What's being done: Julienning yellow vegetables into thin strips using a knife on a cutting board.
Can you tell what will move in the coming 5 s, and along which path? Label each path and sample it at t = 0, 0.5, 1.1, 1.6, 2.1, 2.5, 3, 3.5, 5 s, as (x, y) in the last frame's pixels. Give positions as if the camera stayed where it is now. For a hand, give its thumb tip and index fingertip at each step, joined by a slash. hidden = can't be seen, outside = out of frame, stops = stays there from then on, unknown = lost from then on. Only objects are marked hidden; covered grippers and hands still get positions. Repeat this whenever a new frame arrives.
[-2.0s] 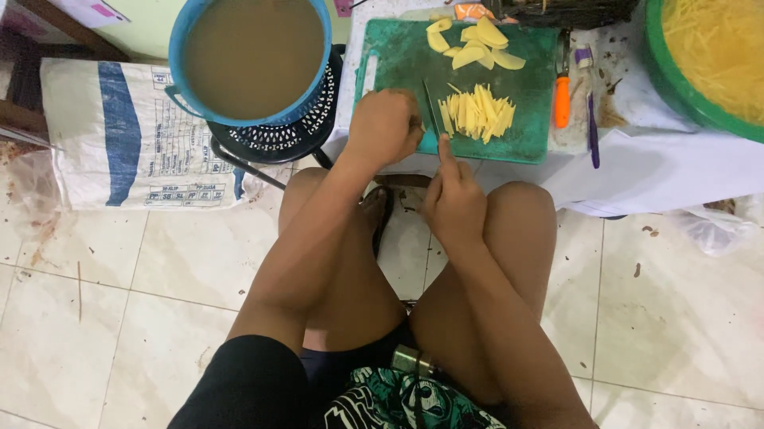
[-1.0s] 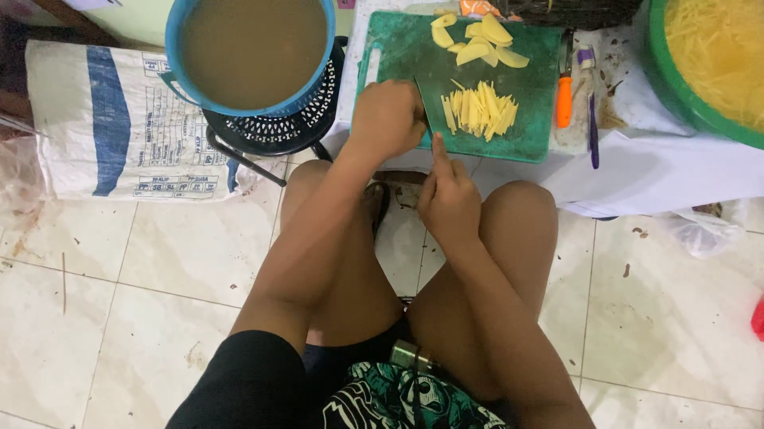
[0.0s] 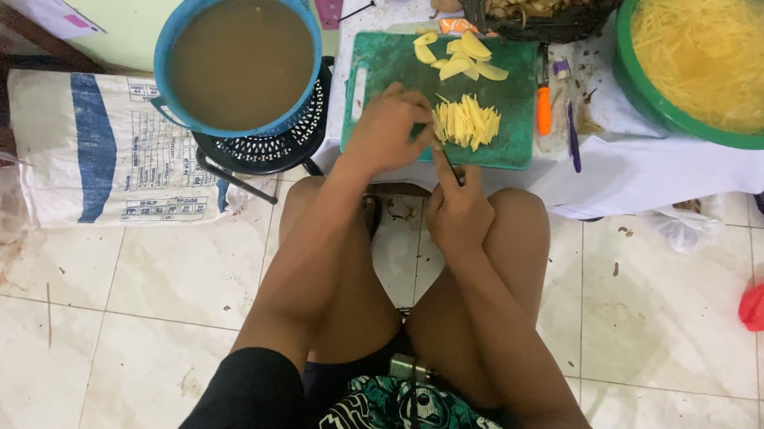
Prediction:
black-handled kitchen knife: (439, 147) (452, 157) (491, 124) (483, 119) (435, 139) (428, 140) (426, 140) (423, 137) (420, 135)
thin wide potato slice: (454, 68) (454, 68) (455, 69) (449, 66) (396, 136) (413, 123) stops
left hand: (426, 131)/(429, 126) (451, 129)/(439, 138) (455, 76)/(437, 64) (437, 77)/(438, 69) (391, 128)/(400, 123) (397, 127)/(405, 119) (394, 121)/(404, 112) (402, 119)/(404, 122) (401, 121)/(401, 125)
right hand: (448, 175)/(433, 143) (452, 177)/(443, 148) (478, 169)/(497, 136) (475, 168)/(493, 133) (450, 172)/(447, 138) (439, 178)/(436, 144) (442, 177)/(434, 144) (438, 178)/(431, 144) (434, 176)/(428, 141)

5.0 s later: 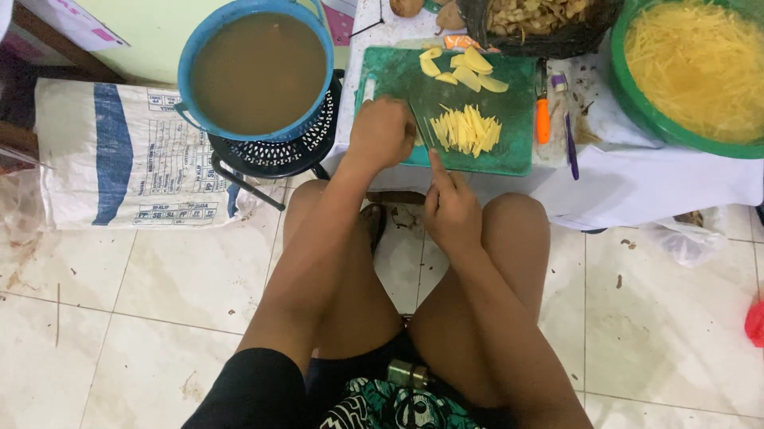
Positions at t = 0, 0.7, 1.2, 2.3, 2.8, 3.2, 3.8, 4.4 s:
black-handled kitchen knife: (426, 143) (421, 135) (427, 133) (443, 158) (429, 154) (422, 136) (420, 131) (416, 131)
right hand: (439, 183)/(434, 149) (434, 176)/(426, 140) (438, 175)/(435, 138) (455, 197)/(449, 162) (443, 195)/(437, 160) (433, 178)/(429, 140) (430, 170)/(426, 135) (425, 177)/(424, 137)

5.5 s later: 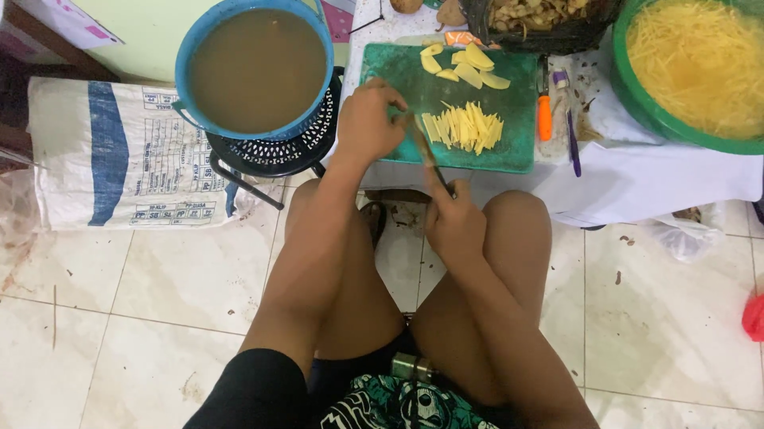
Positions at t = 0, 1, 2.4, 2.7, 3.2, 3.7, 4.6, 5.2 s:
black-handled kitchen knife: (429, 156) (458, 160) (482, 136) (442, 150) (433, 157) (423, 156) (413, 136) (420, 142)
small yellow potato chunk: (432, 50) (432, 50) (420, 71) (399, 137) (411, 128) stops
left hand: (396, 120)/(402, 116) (452, 127)/(453, 131) (406, 68)/(418, 64) (391, 127)/(401, 118) (407, 114)/(404, 107) (402, 128)/(404, 129) stops
right hand: (442, 197)/(427, 165) (461, 187)/(447, 159) (480, 178)/(495, 144) (453, 182)/(452, 151) (441, 187)/(440, 156) (429, 187)/(430, 154) (420, 178)/(417, 140) (427, 187)/(424, 150)

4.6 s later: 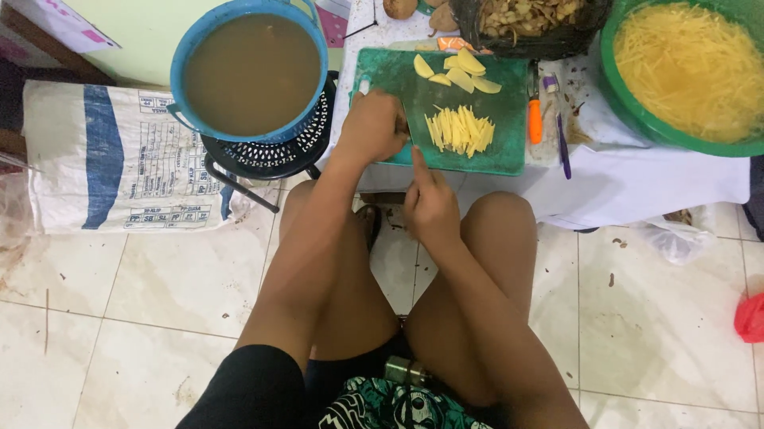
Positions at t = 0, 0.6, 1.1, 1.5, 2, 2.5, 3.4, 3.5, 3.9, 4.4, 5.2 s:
black-handled kitchen knife: (412, 141) (418, 147) (413, 142) (422, 144) (412, 142) (417, 145) (421, 139) (424, 140) (415, 148) (452, 155) (494, 141)
left hand: (402, 135)/(397, 136) (401, 132)/(396, 134) (403, 135)/(397, 132) (402, 130)/(396, 134) (403, 134)/(398, 131) (402, 134)/(394, 133) (396, 131)/(392, 129) (395, 132)/(393, 131) (392, 113)/(392, 107) (437, 135)/(443, 137) (433, 96)/(438, 60)
right hand: (418, 182)/(415, 145) (425, 190)/(422, 155) (417, 185)/(418, 147) (426, 185)/(427, 150) (416, 182)/(416, 146) (425, 185)/(421, 150) (424, 184)/(427, 146) (428, 182)/(433, 146) (424, 188)/(423, 154) (458, 181)/(444, 152) (496, 187)/(507, 148)

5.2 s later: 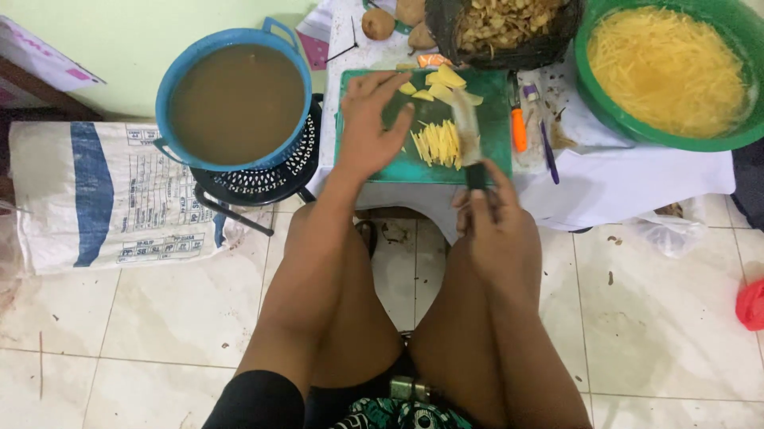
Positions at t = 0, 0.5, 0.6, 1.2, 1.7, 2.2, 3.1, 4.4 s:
black-handled kitchen knife: (470, 153) (532, 160) (528, 160) (516, 161) (400, 175) (426, 166) (397, 165) (395, 164)
small yellow potato wedge: (423, 95) (425, 96) (426, 97) hidden hidden (389, 150) stops
left hand: (409, 112)/(411, 78) (419, 106)/(423, 95) (421, 103)/(425, 92) (394, 100)/(396, 99) (366, 131)/(358, 134) (383, 150)/(380, 151) stops
right hand: (476, 197)/(484, 159) (546, 203)/(526, 172) (542, 203)/(521, 171) (526, 200)/(519, 176) (414, 206)/(408, 174) (436, 197)/(433, 166) (403, 204)/(400, 172) (405, 201)/(401, 168)

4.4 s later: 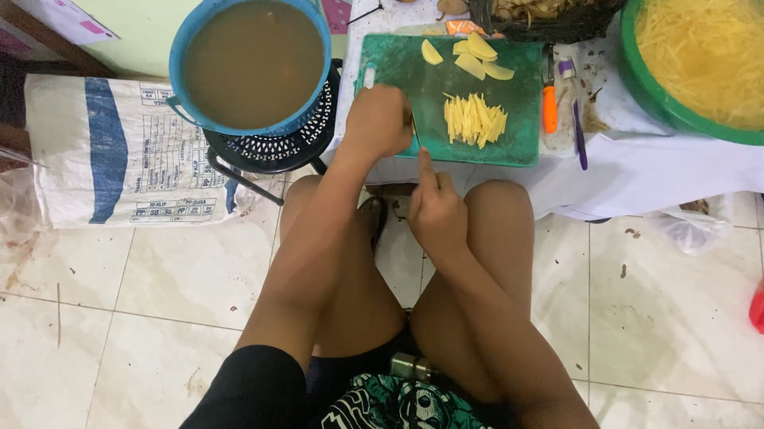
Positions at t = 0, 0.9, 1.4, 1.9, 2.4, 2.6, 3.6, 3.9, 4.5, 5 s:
left hand: (399, 126)/(401, 128) (402, 129)/(397, 127) (399, 124)/(400, 125) (397, 123)/(397, 127) (395, 125)/(396, 125) (394, 124)/(397, 125) (401, 123)/(394, 123) (394, 121)/(390, 124) (374, 120)/(375, 122) (388, 124)/(389, 126)

